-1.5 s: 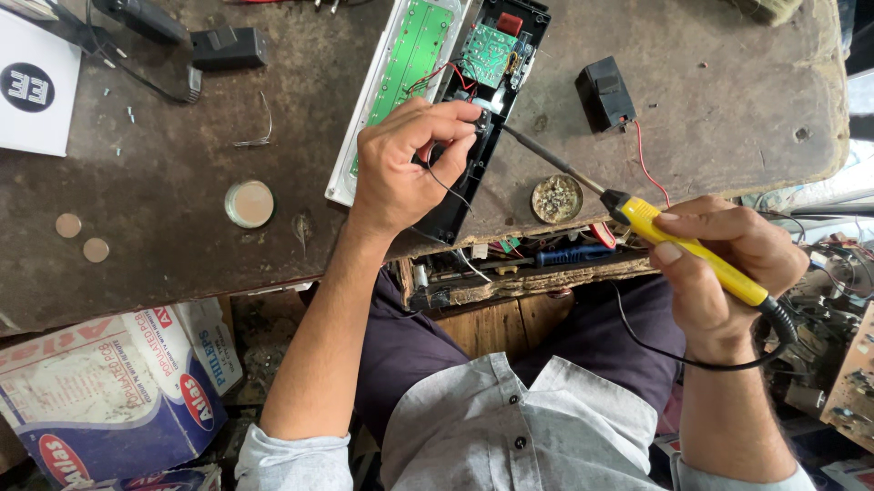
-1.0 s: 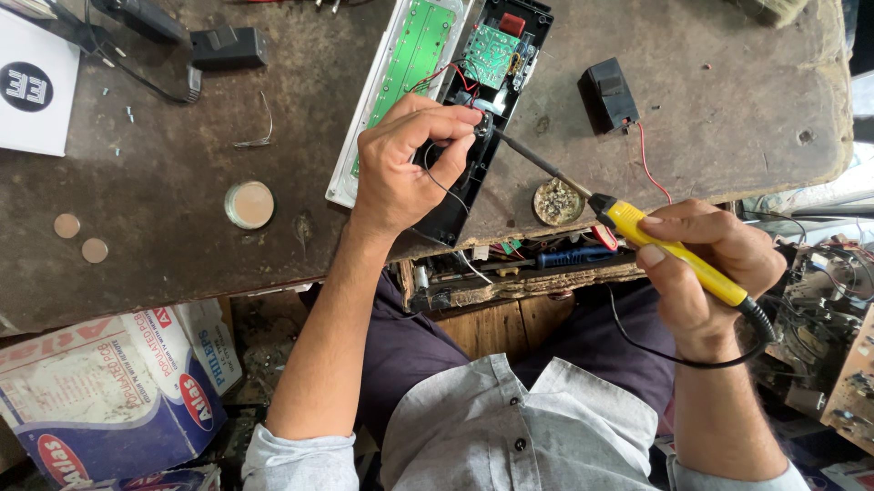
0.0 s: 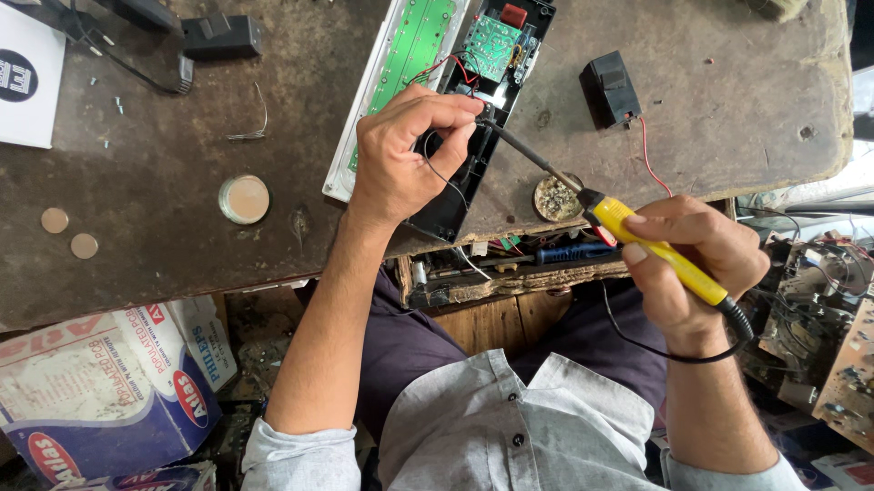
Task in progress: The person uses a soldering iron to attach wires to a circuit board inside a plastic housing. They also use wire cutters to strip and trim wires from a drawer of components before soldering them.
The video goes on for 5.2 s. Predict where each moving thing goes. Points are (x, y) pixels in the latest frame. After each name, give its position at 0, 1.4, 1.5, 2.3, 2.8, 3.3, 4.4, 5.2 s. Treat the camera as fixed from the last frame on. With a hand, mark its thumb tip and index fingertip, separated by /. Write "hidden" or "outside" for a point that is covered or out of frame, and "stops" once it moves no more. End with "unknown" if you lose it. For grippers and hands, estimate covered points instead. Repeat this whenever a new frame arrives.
yellow soldering iron: (624, 222) (622, 221) (626, 221) (635, 211) (650, 187) (663, 183) (648, 191) (706, 190)
right hand: (634, 237)/(639, 232) (629, 244)/(630, 225) (634, 244)/(633, 226) (647, 231)/(641, 219) (660, 208)/(666, 192) (675, 204)/(679, 188) (655, 211)/(661, 196) (719, 214)/(724, 200)

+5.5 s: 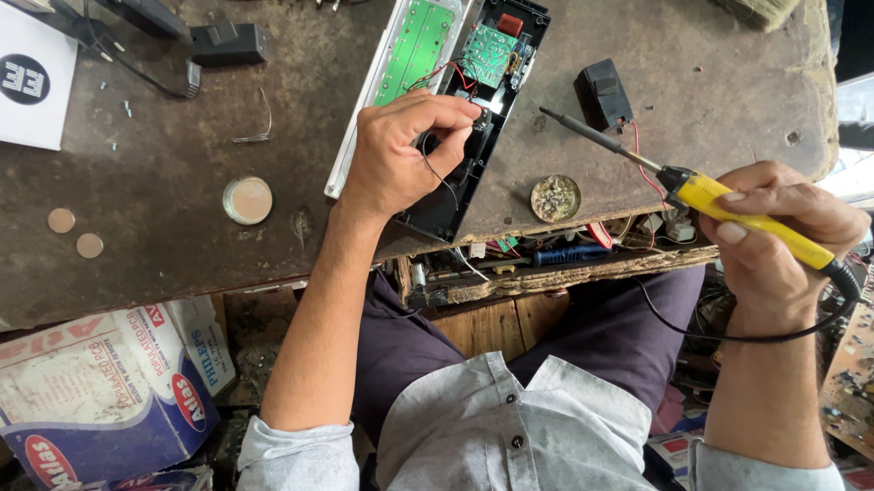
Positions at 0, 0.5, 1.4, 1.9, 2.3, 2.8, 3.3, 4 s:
yellow soldering iron: (710, 196) (711, 207) (691, 204) (680, 203) (679, 197) (672, 161) (547, 78) (540, 80)
thin black wire: (426, 160) (424, 156) (417, 146) (417, 147) (420, 147) (419, 144) (406, 144) hidden
left hand: (465, 124)/(464, 123) (464, 123)/(461, 120) (465, 123)/(454, 45) (467, 128)/(455, 34) (463, 128)/(457, 35) (464, 128)/(445, 32) (432, 135)/(440, 36) (476, 90)/(472, 80)
right hand: (724, 227)/(729, 210) (725, 237)/(731, 222) (706, 230)/(710, 215) (694, 230)/(701, 210) (692, 223)/(698, 206) (712, 189)/(676, 177) (477, 148)/(523, 122) (475, 142)/(524, 114)

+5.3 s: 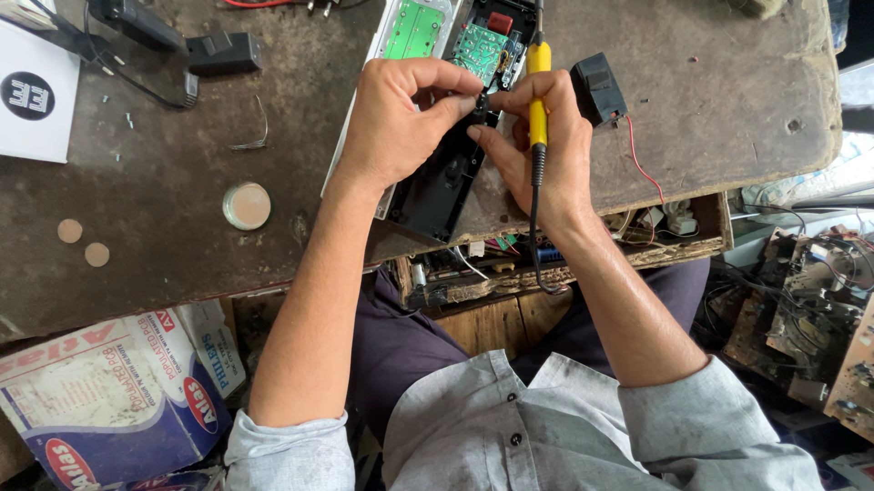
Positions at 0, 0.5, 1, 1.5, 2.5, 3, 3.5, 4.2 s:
yellow soldering iron: (538, 68) (539, 65) (680, 166) (612, 215) (605, 203) (618, 190) (627, 177) (628, 176)
right hand: (476, 130)/(523, 100) (478, 127)/(523, 96) (729, 233)/(697, 156) (622, 224)/(635, 200) (617, 216)/(624, 191) (621, 199)/(628, 180) (636, 184)/(642, 168) (639, 184)/(644, 167)

